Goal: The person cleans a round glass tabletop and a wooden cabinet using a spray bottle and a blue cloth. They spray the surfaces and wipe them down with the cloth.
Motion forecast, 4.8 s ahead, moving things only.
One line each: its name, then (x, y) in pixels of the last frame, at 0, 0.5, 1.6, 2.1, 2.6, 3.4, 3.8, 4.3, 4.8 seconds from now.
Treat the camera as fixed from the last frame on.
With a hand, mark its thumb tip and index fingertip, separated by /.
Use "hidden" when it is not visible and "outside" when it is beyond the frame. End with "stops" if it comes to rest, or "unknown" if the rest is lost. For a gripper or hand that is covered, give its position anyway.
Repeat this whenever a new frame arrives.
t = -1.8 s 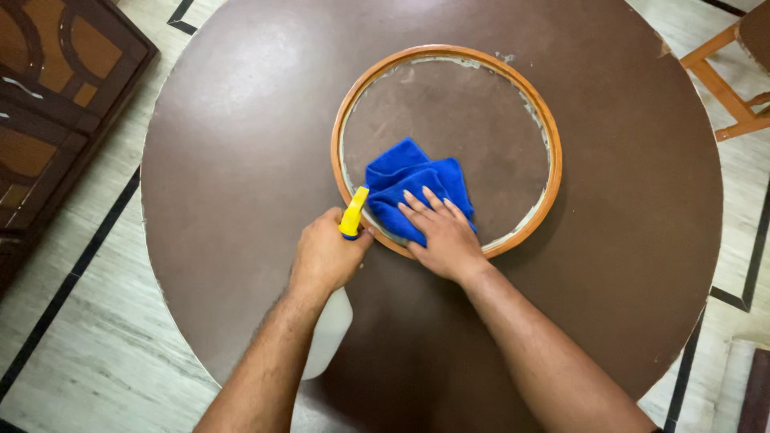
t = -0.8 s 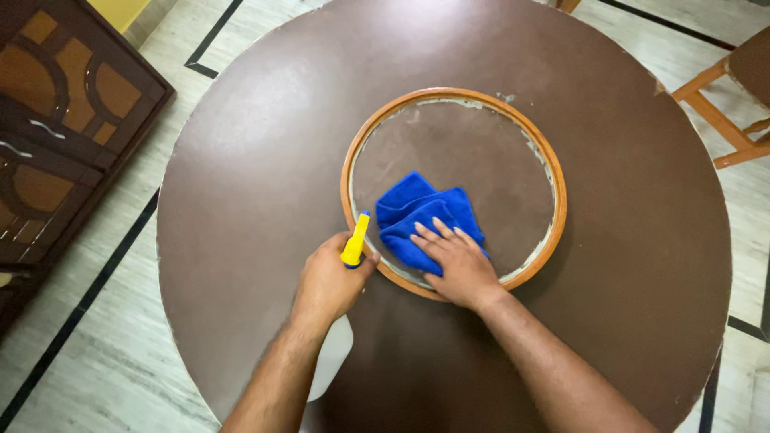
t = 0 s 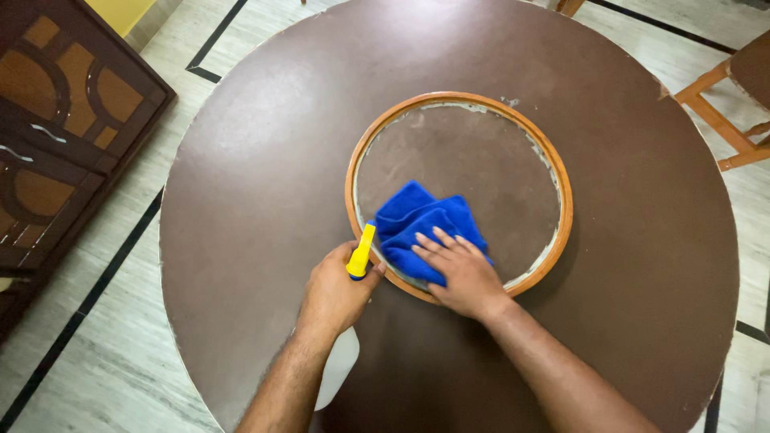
blue cloth: (425, 227) (452, 213) (487, 226) (445, 221) (519, 213) (464, 210) (493, 208) (443, 234) (435, 192)
spray bottle with yellow nozzle: (355, 274) (388, 283) (417, 292) (418, 292) (418, 292) (414, 293) (411, 292) (406, 289) (401, 290)
round glass turntable with wooden rim: (458, 198) (466, 200) (470, 190) (475, 185) (481, 185) (468, 189) (450, 187) (434, 181) (437, 179)
left hand: (382, 265)/(361, 243) (416, 277)/(397, 256) (444, 285)/(424, 263) (444, 287)/(425, 262) (446, 288)/(425, 260) (442, 287)/(421, 262) (443, 289)/(415, 288) (434, 279)/(409, 256) (427, 279)/(405, 256)
right hand: (431, 284)/(414, 247) (441, 265)/(435, 228) (473, 274)/(471, 240) (440, 274)/(434, 243) (502, 253)/(502, 223) (452, 257)/(448, 225) (481, 254)/(479, 223) (437, 290)/(428, 257) (432, 242)/(423, 210)

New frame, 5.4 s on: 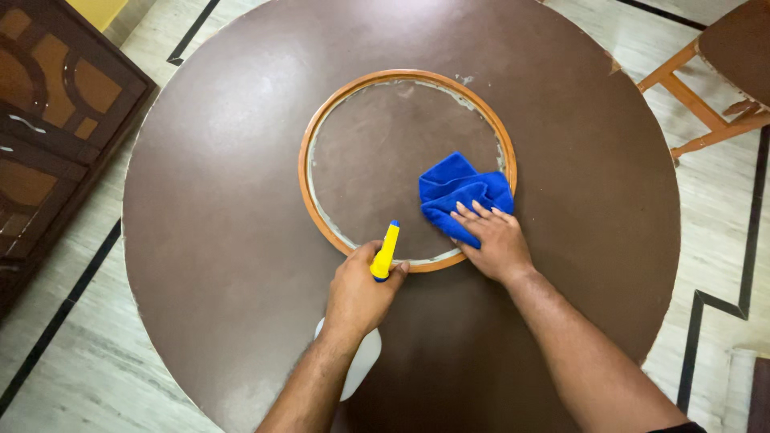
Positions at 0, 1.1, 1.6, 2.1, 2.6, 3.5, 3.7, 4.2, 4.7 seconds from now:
blue cloth: (463, 196) (448, 171) (468, 203) (409, 228) (441, 177) (448, 229) (428, 233) (433, 193) (479, 204)
round glass turntable with wooden rim: (408, 171) (426, 171) (414, 175) (410, 176) (413, 175) (412, 175) (412, 176) (422, 177) (419, 178)
left hand: (405, 263)/(381, 242) (419, 272)/(400, 272) (407, 263)/(382, 244) (407, 267)/(386, 246) stops
right hand: (457, 241)/(452, 214) (435, 216)/(432, 187) (461, 250)/(456, 221) (406, 281)/(397, 253) (425, 222)/(424, 188) (448, 279)/(435, 250) (432, 288)/(414, 258) (437, 244)/(420, 214) (481, 253)/(467, 223)

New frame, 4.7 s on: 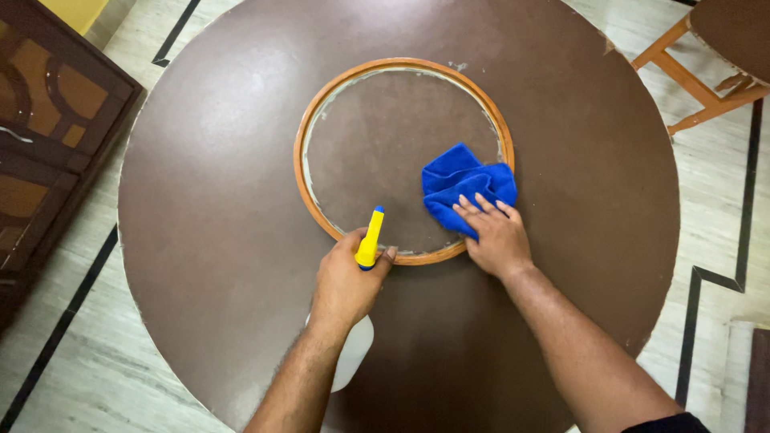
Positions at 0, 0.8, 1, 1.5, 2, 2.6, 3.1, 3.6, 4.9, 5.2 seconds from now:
blue cloth: (467, 186) (390, 216) (385, 195) (461, 162) (455, 202) (395, 189) (450, 160) (443, 202) (464, 185) (439, 213)
left hand: (393, 250)/(372, 230) (390, 253)/(368, 231) (391, 253)/(372, 254) (388, 252)/(365, 236) (393, 253)/(368, 234) (396, 262)/(376, 239) (389, 266)/(370, 268) (391, 256)/(369, 237) (401, 260)/(374, 265) (404, 257)/(375, 242)
right hand: (469, 235)/(455, 206) (399, 275)/(376, 245) (390, 255)/(378, 222) (458, 209)/(447, 180) (455, 251)/(442, 220) (405, 249)/(387, 217) (444, 208)/(436, 180) (443, 254)/(431, 223) (461, 235)/(452, 205) (440, 264)/(428, 236)

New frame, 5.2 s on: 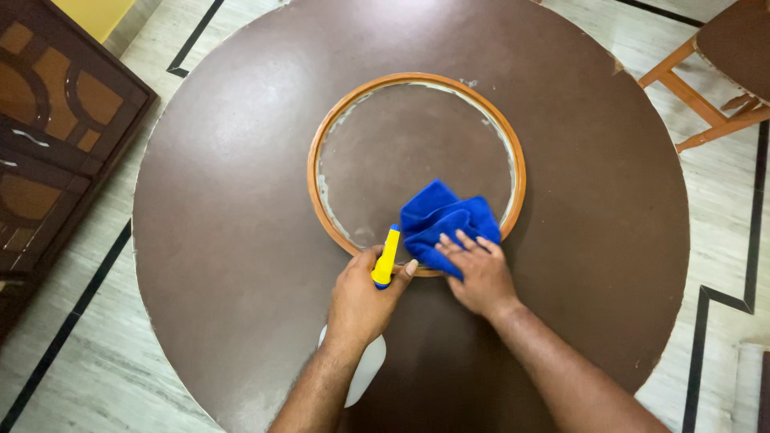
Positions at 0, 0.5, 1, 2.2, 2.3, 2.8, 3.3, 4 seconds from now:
blue cloth: (448, 223) (402, 199) (477, 174) (427, 183) (442, 175) (489, 186) (450, 223) (436, 173)
left hand: (415, 265)/(386, 251) (418, 273)/(390, 259) (417, 275)/(392, 257) (413, 279)/(397, 270) (414, 279)/(391, 279) (415, 274)/(393, 259) (416, 271)/(394, 252) (409, 276)/(393, 274)
right hand: (449, 273)/(437, 245) (415, 251)/(393, 221) (469, 219)/(464, 193) (427, 231)/(416, 204) (437, 222)/(428, 195) (479, 230)/(473, 201) (445, 271)/(436, 242) (434, 219)/(422, 192)

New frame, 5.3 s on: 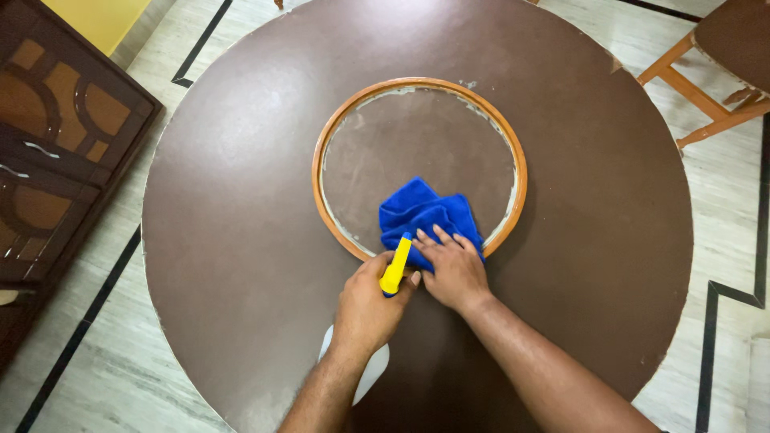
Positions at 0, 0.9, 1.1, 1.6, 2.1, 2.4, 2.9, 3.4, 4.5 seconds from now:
blue cloth: (427, 220) (503, 179) (499, 198) (441, 233) (426, 188) (471, 169) (491, 197) (439, 230) (495, 186)
left hand: (417, 277)/(398, 254) (416, 271)/(398, 271) (415, 268)/(396, 276) (421, 276)/(399, 256) (424, 279)/(404, 279) (425, 282)/(404, 265) (426, 284)/(401, 267) (420, 281)/(401, 263) (413, 284)/(399, 280)
right hand: (424, 271)/(414, 239) (494, 223)/(488, 196) (491, 244)/(485, 214) (441, 285)/(428, 256) (423, 234)/(414, 207) (461, 209)/(456, 184) (486, 243)/(478, 214) (438, 284)/(425, 253) (487, 230)/(480, 202)

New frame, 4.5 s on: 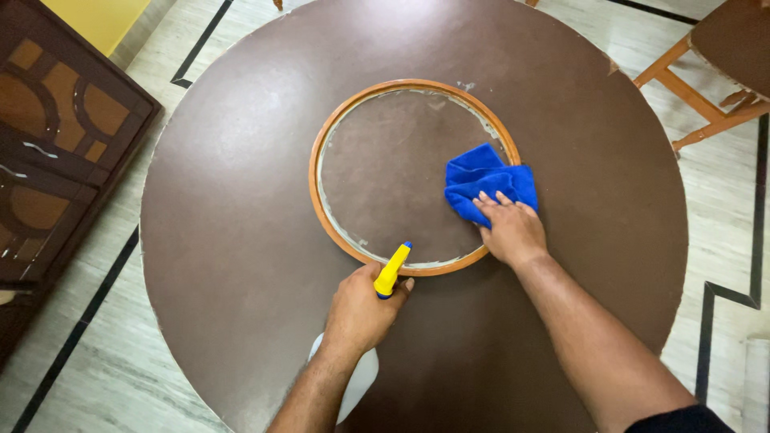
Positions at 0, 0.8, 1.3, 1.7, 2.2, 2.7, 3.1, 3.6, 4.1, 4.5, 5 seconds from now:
blue cloth: (488, 184) (443, 227) (430, 188) (484, 172) (482, 213) (422, 230) (430, 193) (489, 185) (472, 218) (432, 227) (418, 184)
left hand: (410, 283)/(396, 280) (418, 285)/(402, 263) (423, 290)/(404, 277) (415, 293)/(395, 286) (411, 279)/(392, 261) (414, 286)/(395, 266) (417, 291)/(398, 280) (401, 280)/(387, 277) (411, 276)/(391, 256) (413, 278)/(393, 277) (412, 287)/(390, 271)
right hand: (481, 228)/(474, 200) (440, 278)/(430, 249) (421, 231)/(415, 203) (472, 210)/(468, 186) (480, 259)/(470, 230) (422, 284)/(409, 253) (428, 239)/(417, 211) (478, 227)/(474, 199) (466, 266)/(459, 236) (428, 279)/(418, 248) (416, 230)/(404, 201)

